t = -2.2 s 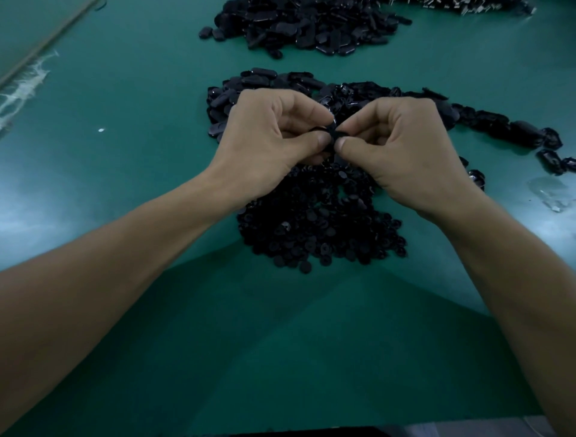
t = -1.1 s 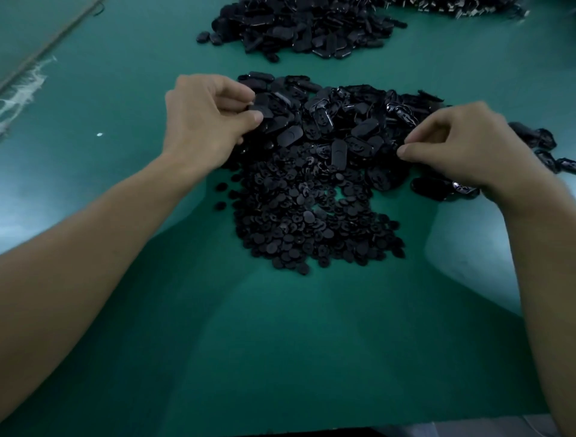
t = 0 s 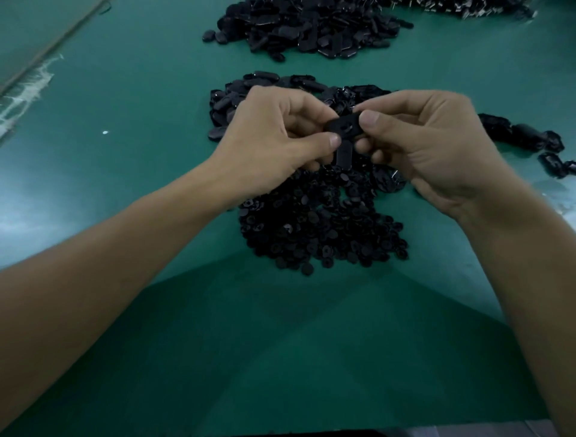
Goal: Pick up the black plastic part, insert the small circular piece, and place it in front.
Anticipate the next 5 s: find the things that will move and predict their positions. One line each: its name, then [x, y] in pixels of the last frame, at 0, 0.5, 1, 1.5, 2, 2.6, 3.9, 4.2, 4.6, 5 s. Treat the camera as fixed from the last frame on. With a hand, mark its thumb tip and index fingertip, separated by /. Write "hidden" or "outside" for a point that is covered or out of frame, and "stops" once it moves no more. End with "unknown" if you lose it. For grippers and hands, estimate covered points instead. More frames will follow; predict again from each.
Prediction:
black oval plastic part: [344, 126] [338, 130] [311, 129] [315, 132] [312, 133] [317, 130] [334, 126] [334, 125] [333, 130] [322, 134]
small black circular piece: hidden hidden hidden [328, 178] [326, 169] [333, 161] [342, 129] [341, 128] hidden hidden
left hand: [334, 141]/[334, 132] [343, 140]/[329, 142] [310, 117]/[301, 115] [310, 118]/[311, 115] [308, 118]/[305, 108] [308, 130]/[303, 124] [332, 138]/[331, 120] [332, 138]/[331, 120] [333, 141]/[333, 123] [321, 142]/[329, 125]
right hand: [360, 119]/[359, 114] [347, 134]/[333, 113] [318, 204]/[323, 197] [330, 179]/[325, 184] [328, 174]/[316, 167] [336, 168]/[336, 162] [348, 127]/[345, 121] [346, 126]/[343, 120] [340, 134]/[364, 120] [341, 139]/[346, 128]

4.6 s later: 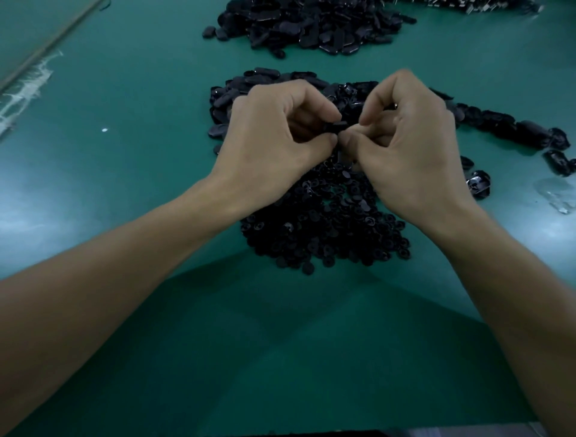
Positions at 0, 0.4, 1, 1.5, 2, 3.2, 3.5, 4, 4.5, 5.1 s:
black oval plastic part: [335, 127] [324, 131] [323, 127] [314, 120] [328, 123] [329, 132] [295, 100] [251, 106] hidden hidden
black oval plastic part: hidden hidden hidden hidden hidden hidden hidden [388, 172] [405, 119] [402, 113]
left hand: [335, 138]/[335, 120] [322, 139]/[330, 122] [325, 132]/[330, 116] [320, 121]/[323, 112] [335, 132]/[333, 117] [332, 142]/[337, 135] [293, 106]/[295, 102] [253, 100]/[250, 101] [283, 92]/[281, 90] [324, 126]/[325, 132]
right hand: [342, 131]/[367, 117] [342, 136]/[348, 125] [356, 143]/[356, 127] [343, 154]/[354, 137] [340, 133]/[342, 125] [338, 136]/[342, 133] [395, 105]/[382, 92] [373, 191]/[382, 167] [398, 121]/[406, 114] [390, 116]/[395, 112]

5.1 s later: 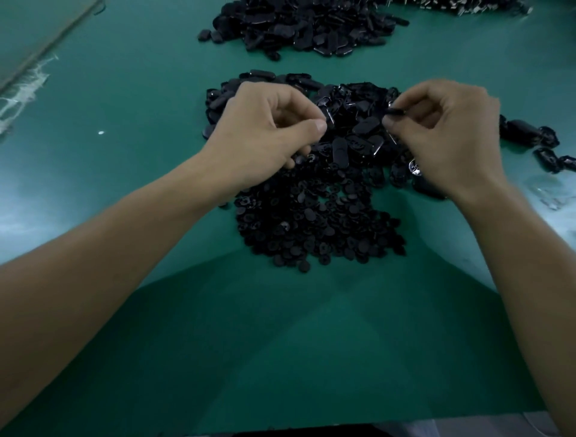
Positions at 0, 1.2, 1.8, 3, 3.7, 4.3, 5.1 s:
black oval plastic part: [395, 113] [322, 111] [317, 109] [318, 127] [318, 133] [324, 131] [326, 130]
small black circular piece: hidden hidden [321, 189] [326, 155] [335, 144] [333, 128] hidden
left hand: [319, 126]/[319, 132] [327, 133]/[326, 136] [305, 125]/[313, 99] [304, 130]/[310, 118] [305, 137]/[309, 125] [320, 140]/[320, 127] [325, 141]/[328, 124]
right hand: [384, 116]/[388, 112] [332, 138]/[324, 142] [319, 193]/[323, 193] [329, 153]/[320, 157] [337, 147]/[330, 141] [337, 130]/[332, 125] [335, 133]/[334, 129]

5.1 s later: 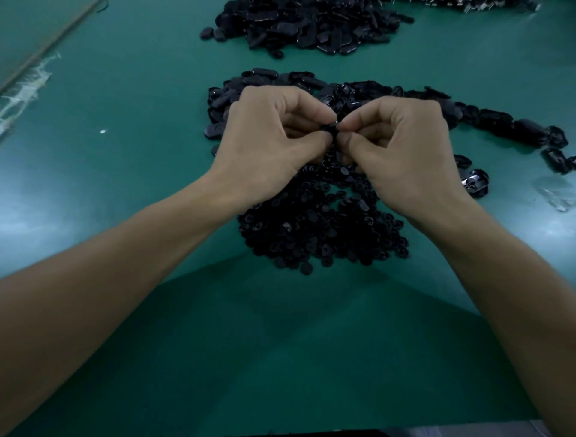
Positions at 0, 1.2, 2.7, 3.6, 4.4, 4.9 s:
black oval plastic part: [329, 130] [330, 151] [319, 144] [290, 106] [243, 109] hidden
black oval plastic part: hidden hidden hidden hidden [430, 144] [352, 134]
left hand: [328, 142]/[332, 124] [322, 163]/[341, 139] [324, 153]/[329, 128] [286, 111]/[289, 92] [265, 111]/[264, 96] [337, 134]/[335, 123]
right hand: [339, 133]/[337, 129] [332, 156]/[352, 143] [325, 152]/[329, 144] [364, 143]/[370, 141] [433, 143]/[423, 139] [362, 141]/[364, 120]

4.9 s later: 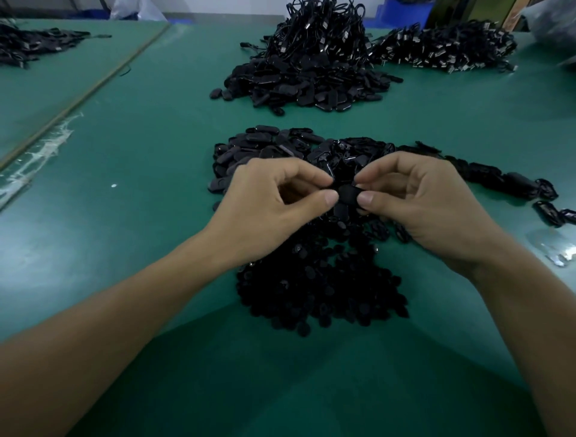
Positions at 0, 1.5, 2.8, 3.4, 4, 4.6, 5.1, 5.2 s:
black oval plastic part: [347, 195] [312, 184] [321, 196] [322, 199] [321, 200] [321, 196] [320, 199] [320, 201]
small black circular piece: hidden [307, 253] [335, 199] [330, 201] hidden hidden hidden hidden
left hand: [332, 195]/[330, 185] [300, 181]/[305, 170] [316, 201]/[321, 185] [324, 206]/[329, 189] [320, 207]/[326, 190] [323, 206]/[329, 185] [324, 209]/[324, 190] [325, 210]/[325, 193]
right hand: [357, 200]/[357, 182] [309, 257]/[305, 252] [333, 204]/[334, 196] [333, 201]/[327, 193] [340, 209]/[344, 213] [329, 202]/[325, 186] [328, 209]/[332, 200] [328, 209]/[332, 204]

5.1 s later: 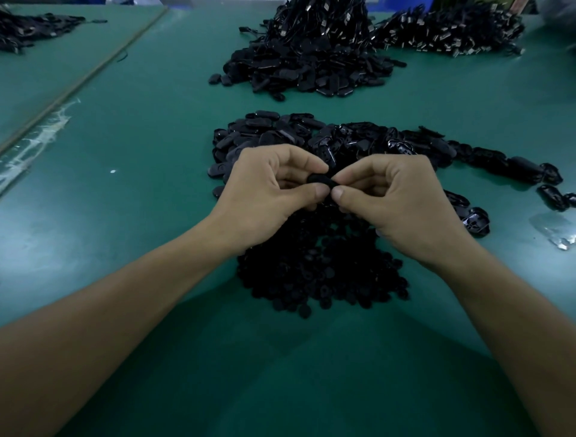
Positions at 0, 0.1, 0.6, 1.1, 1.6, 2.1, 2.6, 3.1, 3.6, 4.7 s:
black oval plastic part: [321, 181] [320, 184] [319, 186] [269, 148] [245, 154] hidden hidden hidden hidden hidden
black oval plastic part: hidden hidden hidden hidden hidden [417, 172] [336, 177] [327, 173] [305, 165] [317, 175]
small black circular piece: hidden hidden hidden hidden hidden hidden hidden hidden [319, 224] [330, 178]
left hand: [325, 192]/[325, 172] [326, 193]/[326, 175] [328, 195]/[327, 177] [268, 151]/[271, 134] [264, 152]/[258, 141] [277, 152]/[275, 148] [325, 178]/[326, 176] [314, 174]/[317, 167] [293, 164]/[302, 155] [306, 178]/[314, 165]
right hand: [329, 191]/[333, 183] [329, 192]/[333, 186] [327, 193]/[330, 190] [430, 188]/[425, 189] [428, 212]/[443, 209] [404, 165]/[419, 172] [338, 190]/[330, 165] [341, 181]/[345, 161] [314, 223]/[319, 225] [327, 194]/[326, 175]

